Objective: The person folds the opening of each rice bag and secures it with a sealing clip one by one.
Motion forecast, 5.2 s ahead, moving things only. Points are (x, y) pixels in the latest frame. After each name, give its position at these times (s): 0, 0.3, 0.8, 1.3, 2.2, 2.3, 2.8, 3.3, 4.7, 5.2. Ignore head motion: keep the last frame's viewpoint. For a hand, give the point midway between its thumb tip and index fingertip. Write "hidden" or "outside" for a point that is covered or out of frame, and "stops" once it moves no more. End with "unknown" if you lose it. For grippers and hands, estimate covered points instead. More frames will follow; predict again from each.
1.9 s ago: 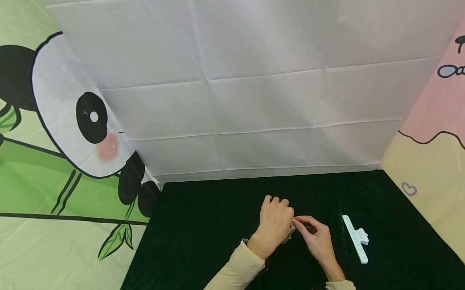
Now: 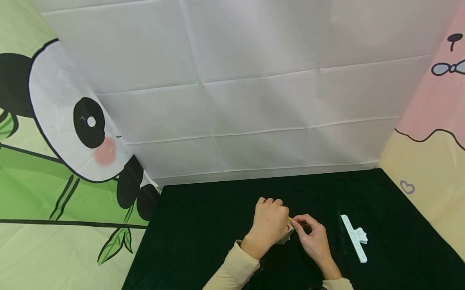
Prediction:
left hand: (280, 218) (276, 212) stops
right hand: (285, 219) (285, 219) (286, 219) (286, 219) (292, 213) (293, 212) (302, 211) (308, 210) (324, 212) (325, 213)

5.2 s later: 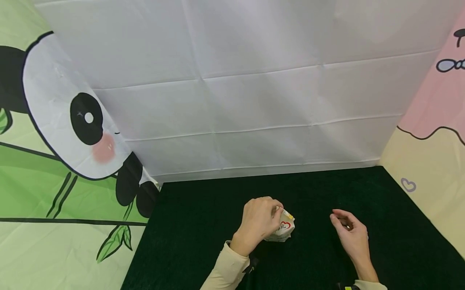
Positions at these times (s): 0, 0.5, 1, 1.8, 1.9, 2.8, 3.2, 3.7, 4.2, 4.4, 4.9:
right hand: (326, 211) (329, 211) (333, 212) (343, 214) (344, 215) (348, 216) (351, 218) (355, 220) (357, 224) (356, 225) (352, 227)

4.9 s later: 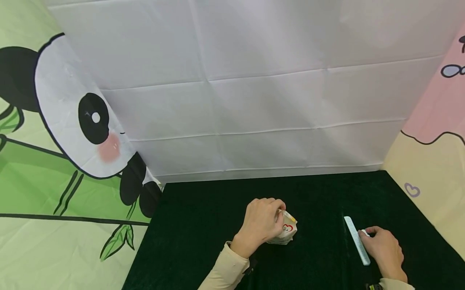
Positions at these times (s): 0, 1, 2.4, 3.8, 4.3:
light turquoise sealing clip: (358, 240) (356, 239) (357, 239) (354, 229) (352, 227)
right hand: (355, 231) (348, 226) (351, 231) (348, 221) (347, 220)

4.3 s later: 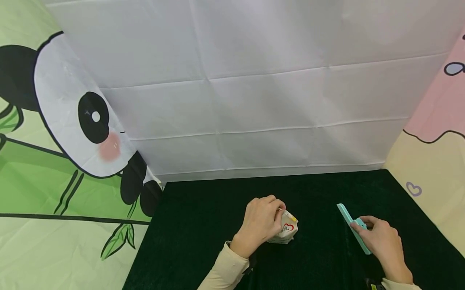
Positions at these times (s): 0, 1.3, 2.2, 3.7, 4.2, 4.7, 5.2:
light turquoise sealing clip: (354, 227) (341, 224) (330, 223) (316, 224) (315, 224) (311, 224) (307, 224)
right hand: (349, 219) (336, 217) (327, 218) (311, 220) (311, 220) (307, 220) (304, 219)

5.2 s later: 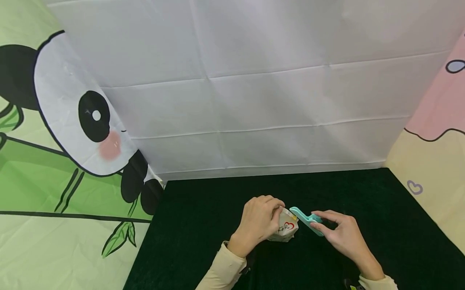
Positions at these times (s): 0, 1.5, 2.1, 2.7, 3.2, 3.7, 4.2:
light turquoise sealing clip: (307, 221) (303, 220) (301, 220) (299, 219) (299, 219) (299, 218) (299, 215)

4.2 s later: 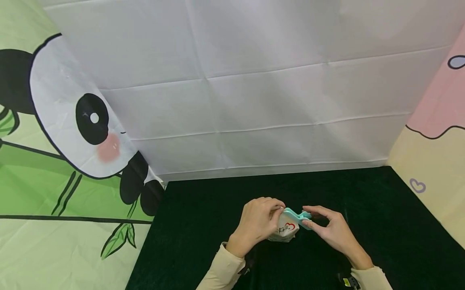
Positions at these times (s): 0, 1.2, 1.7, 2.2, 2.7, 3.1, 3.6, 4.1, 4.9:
left hand: (277, 208) (272, 205) (267, 217) (265, 223) stops

